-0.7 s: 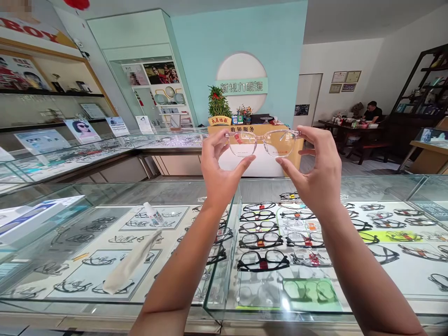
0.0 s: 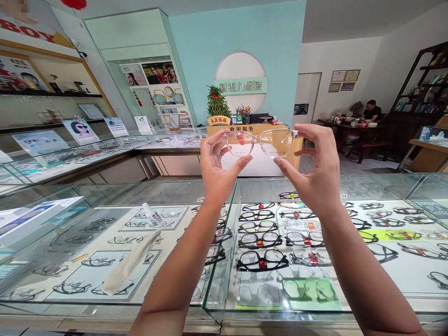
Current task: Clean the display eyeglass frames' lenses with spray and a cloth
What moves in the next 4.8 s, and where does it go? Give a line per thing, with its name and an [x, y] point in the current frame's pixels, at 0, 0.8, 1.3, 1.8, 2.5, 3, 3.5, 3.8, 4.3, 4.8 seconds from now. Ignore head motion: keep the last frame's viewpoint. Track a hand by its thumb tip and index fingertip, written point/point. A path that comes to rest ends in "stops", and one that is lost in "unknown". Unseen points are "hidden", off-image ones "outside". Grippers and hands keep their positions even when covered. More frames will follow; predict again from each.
left hand: [253, 161]/[226, 133] [264, 168]/[228, 137] [251, 159]/[223, 132] [245, 153]/[229, 135] [252, 156]/[221, 133] [265, 165]/[227, 134] [266, 169]/[230, 133] [261, 164]/[229, 130] stops
right hand: [279, 160]/[290, 128] [282, 159]/[290, 124] [294, 147]/[292, 132] [300, 144]/[295, 138] [292, 144]/[286, 149] [287, 144]/[281, 155] [292, 142]/[283, 144] [304, 137]/[295, 138] [308, 136]/[299, 136] [306, 138]/[299, 136]

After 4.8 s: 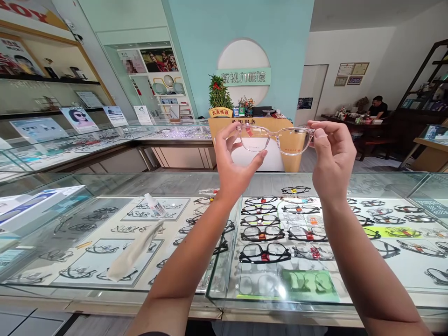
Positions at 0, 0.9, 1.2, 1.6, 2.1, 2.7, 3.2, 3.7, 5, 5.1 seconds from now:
clear-framed eyeglasses: [274, 139] [270, 142] [270, 143] [273, 145] [273, 150] [271, 152] [273, 154] [278, 143] [266, 184] [266, 185]
left hand: [269, 157]/[239, 125] [263, 155]/[241, 128] [263, 154]/[243, 129] [266, 155]/[246, 131] [266, 158]/[249, 128] [273, 166]/[258, 127] [278, 167]/[259, 124] [265, 150]/[262, 149] [262, 185]/[261, 186] [262, 186]/[261, 187]
right hand: [319, 130]/[311, 128] [309, 134]/[304, 136] [309, 135]/[300, 137] [312, 136]/[303, 138] [305, 138]/[294, 142] [282, 155]/[280, 163] [280, 157]/[278, 166] [284, 146]/[280, 151] [326, 129]/[324, 137] [326, 129]/[324, 138]

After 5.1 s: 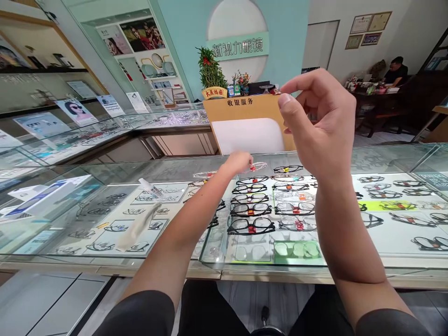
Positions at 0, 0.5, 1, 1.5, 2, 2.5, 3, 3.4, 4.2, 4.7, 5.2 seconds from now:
black-framed eyeglasses: [211, 221] [211, 221] [211, 221] [211, 221] [209, 221] [211, 218] [236, 215] [237, 216] [240, 172] stops
left hand: [251, 167]/[251, 168] [251, 169]/[248, 169] [185, 183]/[177, 196] [188, 192]/[178, 206] [196, 229]/[197, 228] [190, 240]/[192, 239] [219, 240]/[224, 232] [220, 238]/[224, 231] [226, 180]/[230, 180] [223, 179]/[229, 179] [221, 179]/[226, 180]
right hand: [279, 93]/[282, 106] [269, 106]/[269, 113] [232, 152]/[237, 146] [245, 154]/[249, 152] [234, 201]/[241, 197] [251, 256]/[257, 255] [233, 261]/[239, 250] [218, 252]/[229, 246] [257, 164]/[260, 156] [251, 175]/[251, 165] [246, 182]/[238, 173]

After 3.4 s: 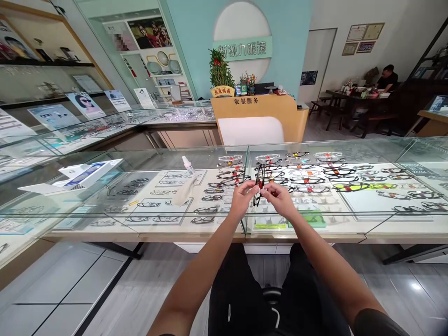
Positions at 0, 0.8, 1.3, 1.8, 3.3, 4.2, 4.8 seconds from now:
black-framed eyeglasses: [260, 184] [260, 153] [259, 154] [258, 153] [279, 144] [279, 145] [264, 156]
small white spray bottle: [188, 165] [188, 165] [188, 165] [188, 165] hidden [228, 143] [245, 149]
left hand: [258, 186]/[257, 186] [257, 151]/[258, 153] [256, 150]/[258, 152] [255, 149]/[256, 152] [193, 147]/[179, 141] [233, 142]/[230, 141] [240, 140]/[249, 153]
right hand: [260, 190]/[263, 192] [282, 138]/[282, 134] [278, 146]/[279, 138] [271, 153]/[266, 146] [266, 154]/[264, 148] [270, 149]/[266, 144] [260, 155]/[254, 159]

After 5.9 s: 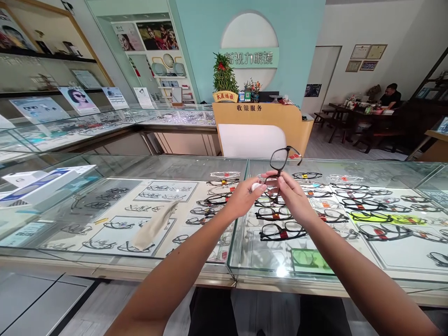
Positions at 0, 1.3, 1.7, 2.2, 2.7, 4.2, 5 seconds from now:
small white spray bottle: [258, 188] hidden [188, 177] stops
beige cleaning cloth: [152, 228] [152, 228] [152, 228] [152, 228] [152, 228] [140, 230] [152, 172]

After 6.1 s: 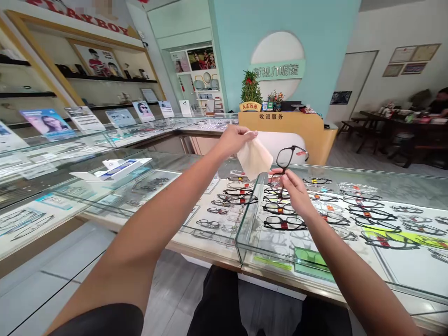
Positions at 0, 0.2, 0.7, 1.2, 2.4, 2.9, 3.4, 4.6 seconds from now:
black-framed eyeglasses: [283, 170] [287, 167] [276, 171] [273, 175] [273, 175] [274, 173] [273, 174] [270, 178]
beige cleaning cloth: [254, 157] [264, 158] [262, 164] [261, 173] [266, 166] [266, 170] [267, 174] [256, 181]
left hand: [261, 134]/[251, 143] [273, 135]/[264, 145] [264, 143]/[258, 155] [259, 154]/[260, 159] [272, 163]/[264, 162] [272, 165]/[275, 154] [273, 163]/[271, 155] [265, 172]/[266, 171]
right hand: [283, 174]/[273, 173] [285, 173]/[274, 171] [277, 176]/[267, 180] [273, 179]/[264, 182] [271, 180]/[262, 185] [275, 179]/[264, 182] [272, 180]/[263, 185] [272, 182]/[261, 188]

